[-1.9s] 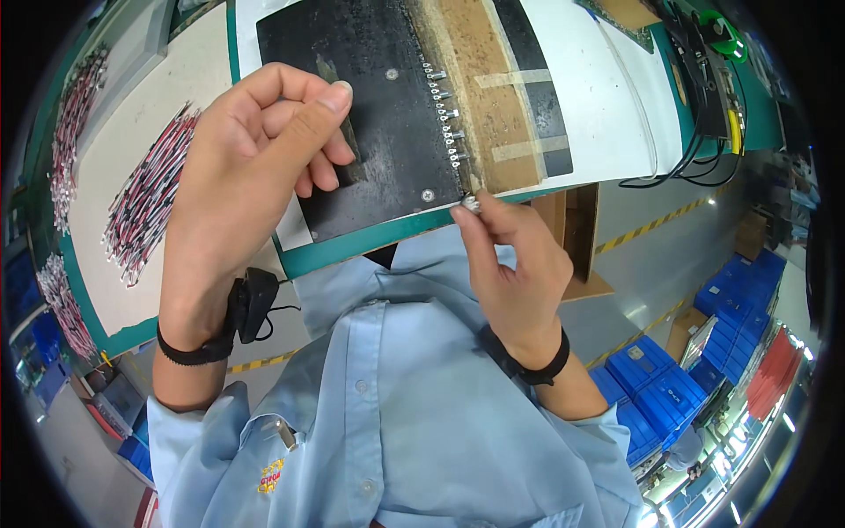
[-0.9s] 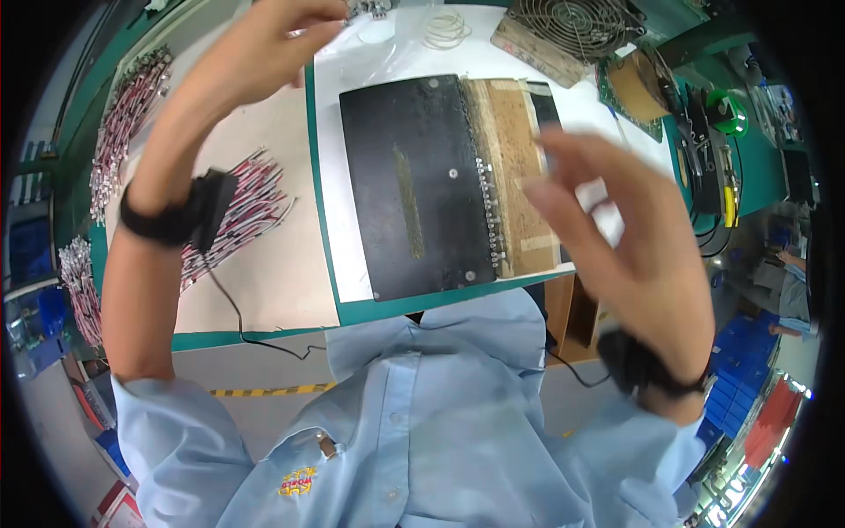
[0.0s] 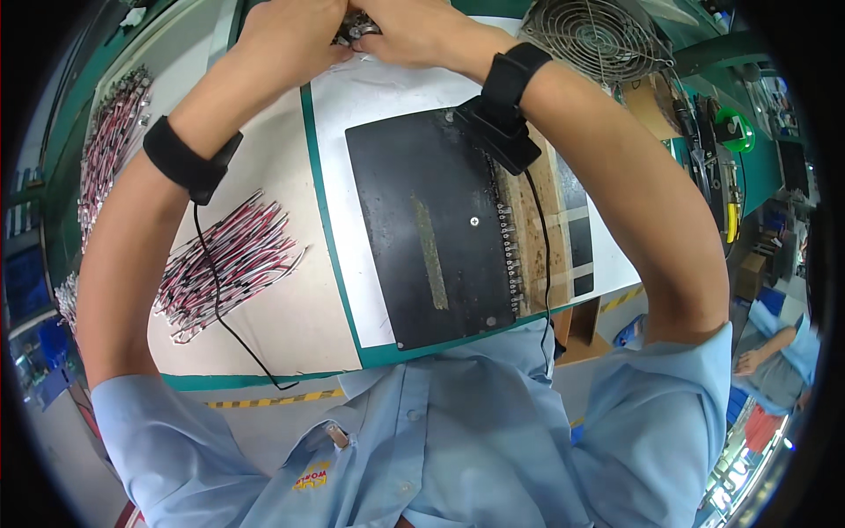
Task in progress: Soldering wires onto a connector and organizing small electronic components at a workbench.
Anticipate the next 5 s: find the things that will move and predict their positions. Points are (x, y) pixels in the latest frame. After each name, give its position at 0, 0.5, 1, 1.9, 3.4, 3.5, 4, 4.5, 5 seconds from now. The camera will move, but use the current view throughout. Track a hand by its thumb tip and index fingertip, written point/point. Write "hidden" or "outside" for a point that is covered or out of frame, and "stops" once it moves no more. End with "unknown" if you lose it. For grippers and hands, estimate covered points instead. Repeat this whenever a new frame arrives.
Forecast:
small metal potentiometer: hidden hidden (565, 264) (571, 234) (508, 315) (507, 311) (508, 305) (510, 298) (510, 298)
small metal potentiometer: hidden hidden hidden hidden (465, 235) (465, 234) (482, 253) (514, 317) (505, 309)
small metal potentiometer: hidden hidden hidden hidden (464, 209) (464, 207) (478, 231) (463, 219) (467, 216)
small metal potentiometer: hidden hidden hidden (307, 48) (453, 208) (453, 208) (471, 229) (451, 211) (455, 211)
left hand: (339, 34)/outside (337, 42)/(344, 19) (341, 35)/(324, 35) (309, 27)/(303, 42) (477, 220)/(465, 216) (477, 219)/(465, 214) (489, 241)/(479, 227) (469, 221)/(463, 214) (479, 225)/(465, 217)
right hand: (362, 28)/(363, 19) (376, 12)/(380, 8) (551, 274)/(556, 248) (562, 250)/(568, 228) (498, 322)/(515, 306) (495, 319)/(513, 304) (481, 288)/(503, 241) (502, 328)/(526, 322) (499, 322)/(516, 314)

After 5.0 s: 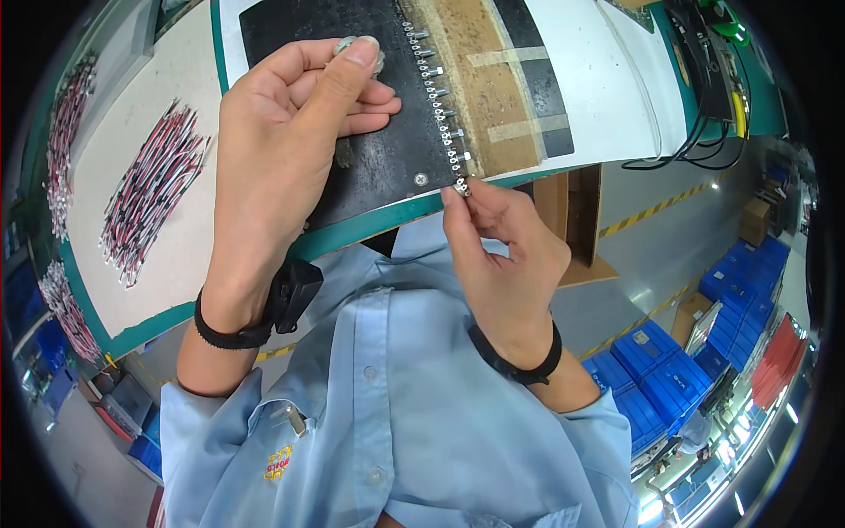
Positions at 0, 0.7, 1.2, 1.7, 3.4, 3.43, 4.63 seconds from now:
small metal potentiometer: (461, 187) (453, 152) (446, 122) stops
small metal potentiometer: (374, 59) (395, 94) (492, 173) (464, 186) (452, 149) stops
small metal potentiometer: (347, 48) (366, 72) (364, 58) hidden (458, 191) (457, 189) hidden
left hand: (372, 48)/(373, 62) (378, 83)/(399, 86) (361, 61)/(395, 70) (360, 59)/(387, 71) outside outside outside
right hand: (450, 200)/(470, 186) (398, 128)/(393, 68) (469, 183)/(485, 137) (449, 198)/(472, 180) (452, 200)/(463, 167) (452, 199)/(463, 166) outside

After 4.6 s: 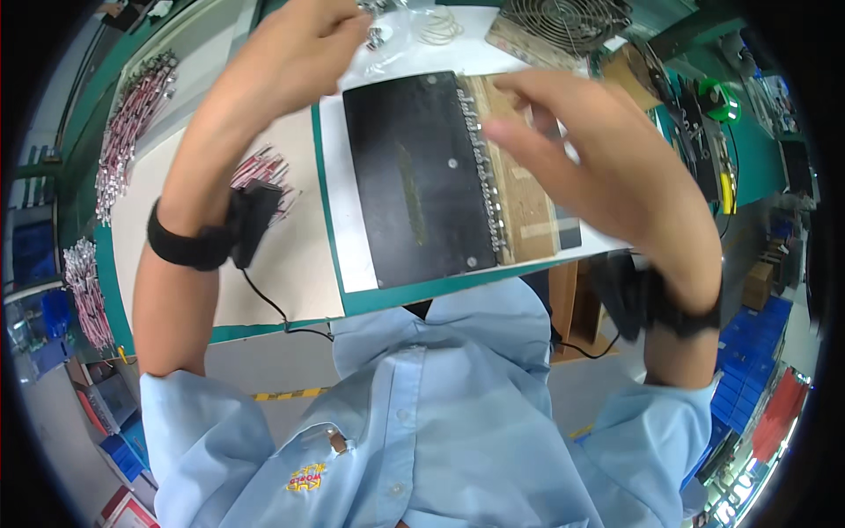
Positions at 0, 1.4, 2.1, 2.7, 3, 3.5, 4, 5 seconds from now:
small metal potentiometer: hidden (497, 265) (490, 250) (496, 245) stops
small metal potentiometer: hidden hidden (455, 200) (530, 182) (537, 251) (524, 249) (501, 261) (500, 257)
left hand: (370, 27)/(363, 34) (361, 27)/(353, 35) (449, 200)/(448, 202) (403, 77)/(395, 86) (362, 6)/(355, 16) (529, 251)/(506, 270) (462, 44)/(425, 62) (454, 39)/(430, 68)
right hand: (496, 124)/(498, 72) (494, 275)/(504, 260) (501, 267)/(500, 252) (508, 198)/(513, 172) (520, 259)/(532, 233) (513, 266)/(516, 244) (487, 269)/(504, 253) (535, 260)/(553, 233)

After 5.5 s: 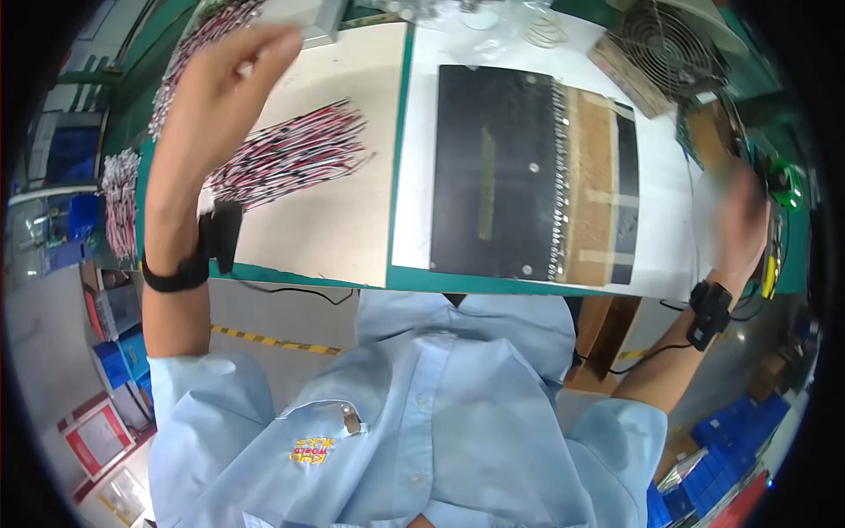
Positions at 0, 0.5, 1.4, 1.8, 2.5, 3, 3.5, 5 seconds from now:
black soldering iron with solder feeder: (757, 236) (757, 236) (568, 189) (569, 185) (588, 180) (595, 176) (628, 152) (676, 168)
red, white and black wire lead: hidden (351, 167) (439, 190) (503, 187) (520, 196) (530, 162) (575, 146) (525, 80)
left hand: (303, 57)/(301, 35) (344, 184)/(338, 161) (422, 189)/(428, 188) (485, 190)/(485, 196) (505, 206)/(493, 199) (510, 165)/(498, 171) (555, 144)/(536, 146) (518, 79)/(507, 89)
right hand: (764, 203)/(748, 175) (790, 288)/(768, 228) (513, 230)/(541, 164) (506, 223)/(540, 165) (533, 209)/(572, 167) (548, 198)/(581, 161) (578, 171)/(624, 124) (647, 174)/(685, 132)

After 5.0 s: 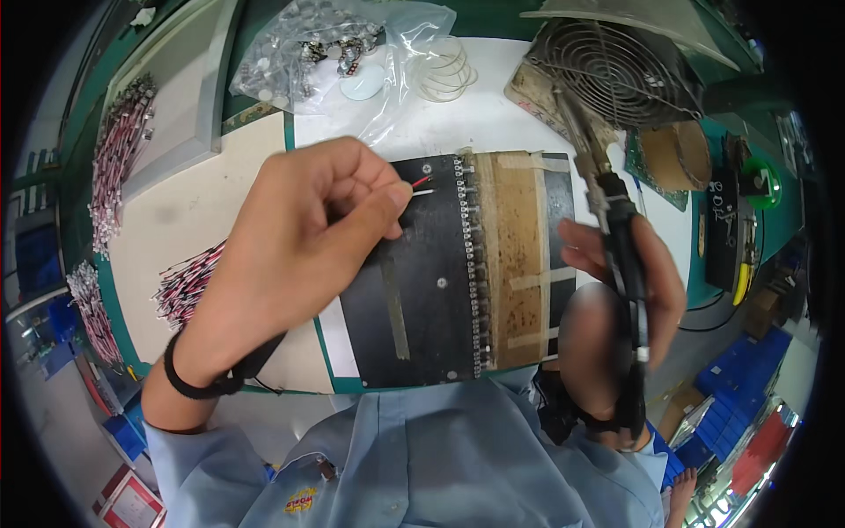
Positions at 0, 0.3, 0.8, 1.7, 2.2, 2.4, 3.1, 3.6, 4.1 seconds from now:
black soldering iron with solder feeder: (618, 244) (586, 230) (556, 264) (557, 262) (558, 270) (554, 272) (556, 267) (546, 275) (542, 272)
red, white and black wire lead: (415, 187) (443, 169) (450, 178) (448, 172) (449, 174) (451, 184) (451, 177) stops
left hand: (404, 195)/(395, 204) (432, 169)/(419, 183) (425, 181)/(413, 191) (435, 173)/(422, 184) (436, 171)/(423, 181) (425, 192)/(414, 199) (430, 181)/(421, 191) stops
right hand: (565, 305)/(630, 222) (576, 327)/(607, 227) (549, 351)/(572, 256) (560, 345)/(577, 260) (554, 353)/(579, 269) (544, 345)/(571, 269) (555, 338)/(581, 267) (543, 357)/(564, 269) (548, 358)/(564, 263)

